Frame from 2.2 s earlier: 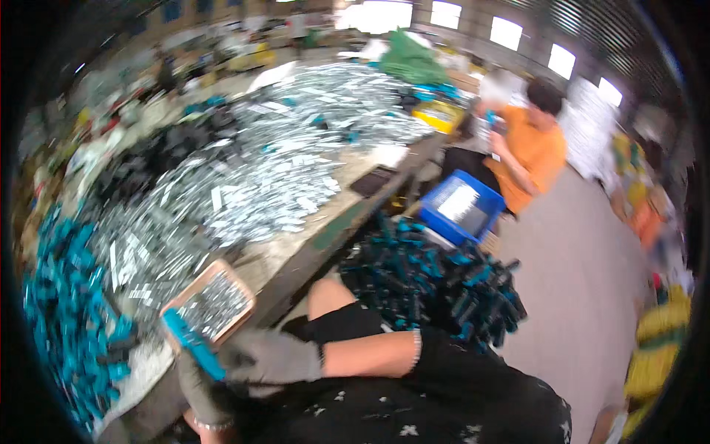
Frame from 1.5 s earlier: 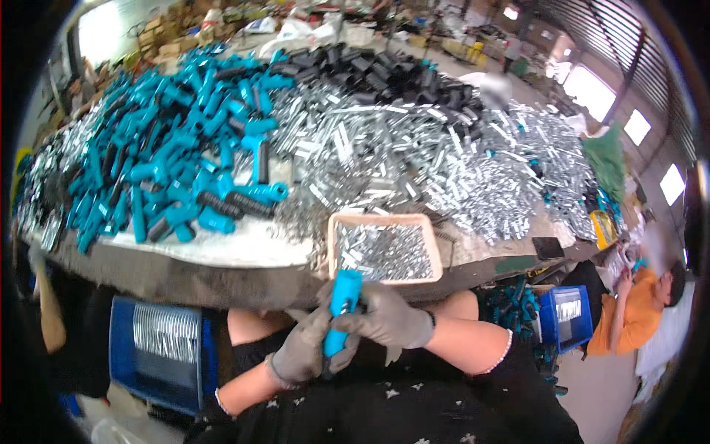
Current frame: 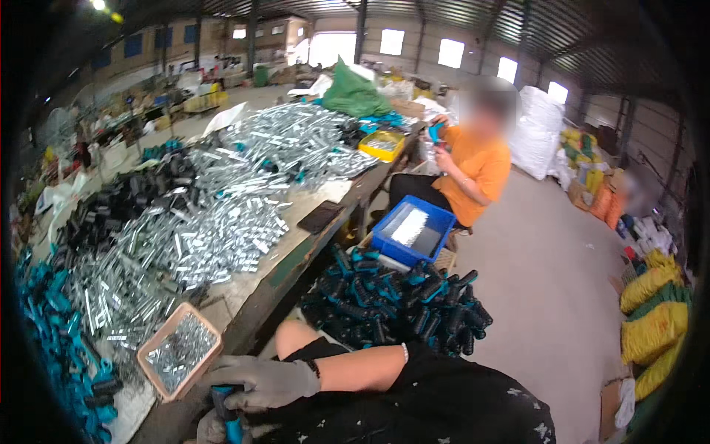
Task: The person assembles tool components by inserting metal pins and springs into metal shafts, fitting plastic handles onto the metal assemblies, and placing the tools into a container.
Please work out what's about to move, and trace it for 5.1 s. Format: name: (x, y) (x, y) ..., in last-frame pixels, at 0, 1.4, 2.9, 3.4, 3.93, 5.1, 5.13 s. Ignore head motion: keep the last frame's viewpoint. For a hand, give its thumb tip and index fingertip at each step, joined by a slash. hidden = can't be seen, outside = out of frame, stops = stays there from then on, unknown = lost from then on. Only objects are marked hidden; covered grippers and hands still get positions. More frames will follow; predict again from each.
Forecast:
teal and black pistol-grip tool: (230, 417) (241, 399) (261, 425) (288, 423) (276, 416) (268, 385) (243, 379)
left hand: (212, 416)/(233, 400) (254, 413)/(239, 393) outside/(251, 438) outside/(272, 440) outside/(259, 435) (253, 418)/(252, 403) (237, 416)/(246, 404)
right hand: (233, 404)/(203, 377) (244, 381)/(235, 375) (284, 417)/(255, 411) (321, 407)/(293, 409) (305, 409)/(266, 376) (277, 333)/(258, 331) (280, 321)/(261, 319)

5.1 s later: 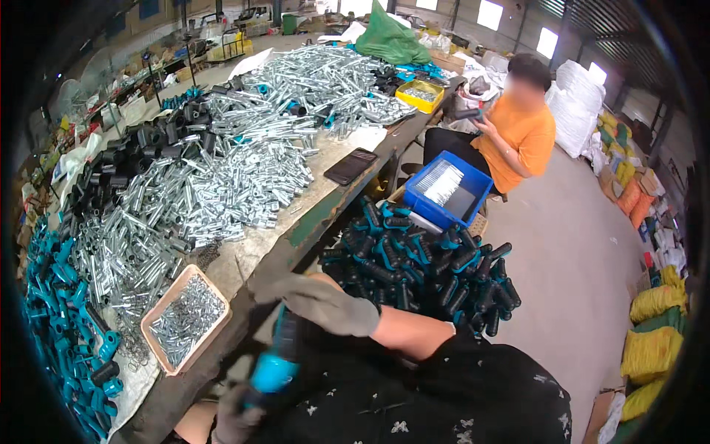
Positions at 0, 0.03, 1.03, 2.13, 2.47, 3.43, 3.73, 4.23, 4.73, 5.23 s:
teal and black pistol-grip tool: (273, 372) (244, 366) (275, 360) outside outside outside outside outside outside outside
short silver metal insert: hidden hidden hidden (238, 255) (233, 408) (247, 424) (258, 406) (265, 412) (255, 407) (261, 407)
left hand: (256, 403)/(257, 383) (239, 401)/(250, 385) (279, 391)/(277, 375) (202, 436)/(202, 418) outside/(210, 425) outside/(227, 432) outside/(237, 427) (259, 436)/(260, 420) outside/(228, 426) (234, 443)/(233, 425)
right hand: (283, 320)/(260, 317) (287, 305)/(265, 301) (259, 354)/(227, 323) (242, 269)/(235, 257) (240, 417)/(228, 407) (259, 436)/(248, 423) (252, 415)/(257, 410) (257, 413)/(255, 406) (258, 409)/(234, 397) (256, 411)/(258, 408)

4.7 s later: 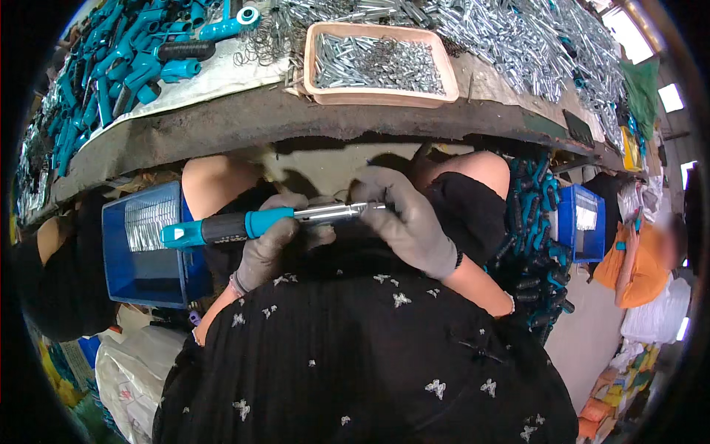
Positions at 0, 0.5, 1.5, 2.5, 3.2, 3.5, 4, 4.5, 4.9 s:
teal and black pistol-grip tool: (244, 225) (249, 227) (248, 225) (398, 189) (379, 188) hidden hidden hidden (356, 200)
left hand: (286, 223)/(299, 199) (292, 225)/(306, 203) (284, 224)/(301, 202) (333, 194)/(343, 163) (320, 178)/(309, 158) (369, 210)/(364, 206) (360, 194)/(363, 180) (365, 203)/(367, 186) (363, 224)/(369, 207)
right hand: (362, 213)/(359, 178) (363, 213)/(358, 211) (359, 233)/(357, 208) (409, 182)/(403, 188) (377, 200)/(378, 192) (378, 224)/(383, 219) (354, 217)/(363, 212) (350, 203)/(353, 203) (372, 214)/(373, 211)

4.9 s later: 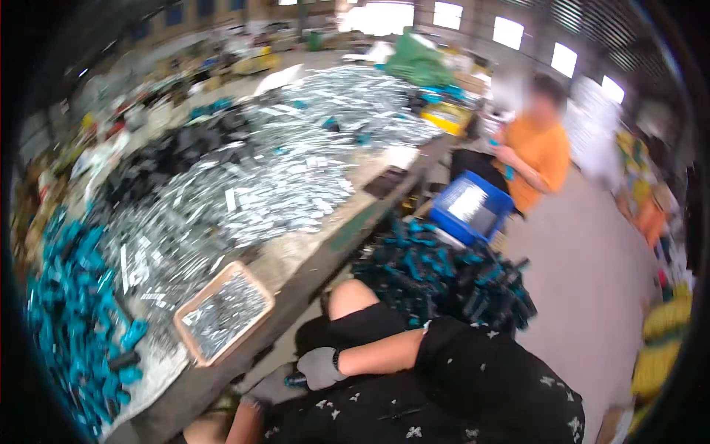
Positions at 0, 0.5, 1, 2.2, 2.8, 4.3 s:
teal and black pistol-grip tool: (296, 381) (465, 334) (518, 326) (495, 351) hidden hidden
left hand: (313, 392)/(310, 377) (353, 390)/(354, 357) (328, 379)/(326, 353) (321, 391)/(313, 373) (328, 397)/(321, 378) (124, 271)/(123, 268)
right hand: (314, 381)/(314, 377) (505, 340)/(507, 308) (542, 325)/(548, 308) (498, 353)/(498, 343) (487, 330)/(485, 323) (225, 234)/(232, 225)

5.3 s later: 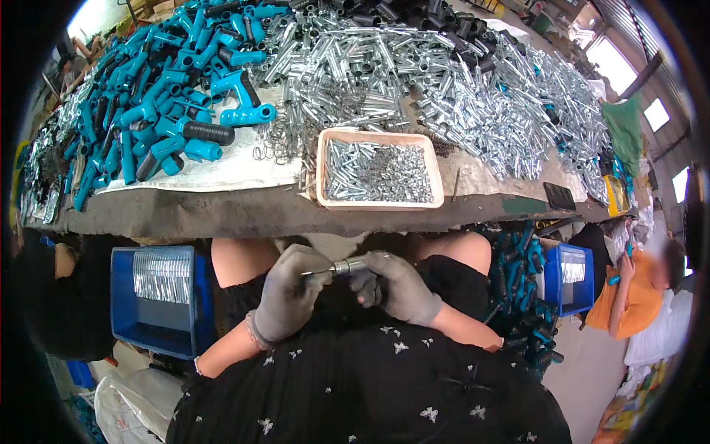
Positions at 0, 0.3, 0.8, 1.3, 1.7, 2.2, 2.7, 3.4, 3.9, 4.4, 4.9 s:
slotted silver metal sleeve: (351, 266) (341, 294) (333, 278) (335, 271) (339, 274) (320, 263) (319, 276) hidden hidden (274, 272) (341, 281)
thin-tipped metal shaft: (317, 272) (319, 312) (328, 297) (309, 298) (311, 299) (291, 293) (287, 302) hidden hidden hidden hidden
dark wire coil spring: hidden hidden hidden hidden hidden (405, 155) (352, 251) (343, 283) (358, 281) hidden hidden
long silver metal pin: hidden hidden hidden hidden hidden hidden hidden hidden hidden (304, 295) (392, 291)
left hand: (327, 274)/(321, 265) (340, 276)/(342, 278) (330, 263)/(343, 275) (318, 279)/(322, 278) (320, 280)/(323, 283) (297, 272)/(299, 277) (295, 285)/(295, 285) (166, 284)/(164, 282) (171, 278)/(169, 277) (282, 308)/(281, 303) (345, 297)/(349, 271)
right hand: (370, 256)/(355, 267) (349, 269)/(351, 294) (393, 142)/(401, 146) (433, 142)/(422, 148) (394, 142)/(391, 150) (415, 133)/(403, 131) (366, 238)/(362, 227) (336, 268)/(328, 259) (358, 273)/(349, 267) (313, 292)/(307, 276) (392, 295)/(390, 287)

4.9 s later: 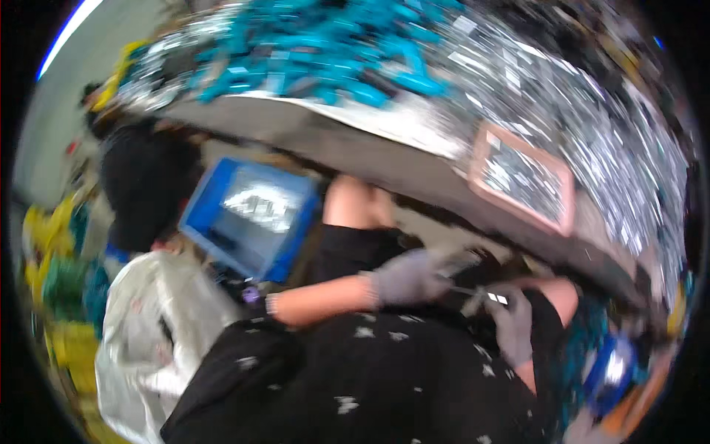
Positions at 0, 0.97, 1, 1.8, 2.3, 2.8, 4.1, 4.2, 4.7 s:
slotted silver metal sleeve: (457, 265) (454, 281) (454, 280) (438, 271) (429, 267) (437, 281) (432, 303) stops
thin-tipped metal shaft: hidden (428, 282) (428, 281) (413, 271) (405, 268) (413, 282) (390, 309) (391, 309) (406, 308)
dark wire coil spring: hidden (473, 279) (474, 278) (457, 267) (448, 261) (459, 276) (451, 299) (452, 300) (449, 306)
long silver metal pin: (491, 296) (493, 278) (490, 278) (468, 266) (460, 260) (465, 275) (458, 298) stops
left hand: (454, 282)/(468, 260) (433, 296)/(438, 275) (433, 295)/(437, 274) (413, 281)/(415, 265) (405, 275)/(404, 262) (413, 287)/(431, 271) (405, 309)/(432, 298) (405, 309)/(433, 297) (402, 319)/(429, 305)
right hand: (490, 299)/(491, 293) (483, 280)/(480, 278) (483, 278)/(479, 277) (473, 267)/(474, 264) (469, 260)/(466, 258) (474, 273)/(470, 267) (462, 294)/(457, 292) (468, 295)/(461, 293) (468, 301)/(464, 298)

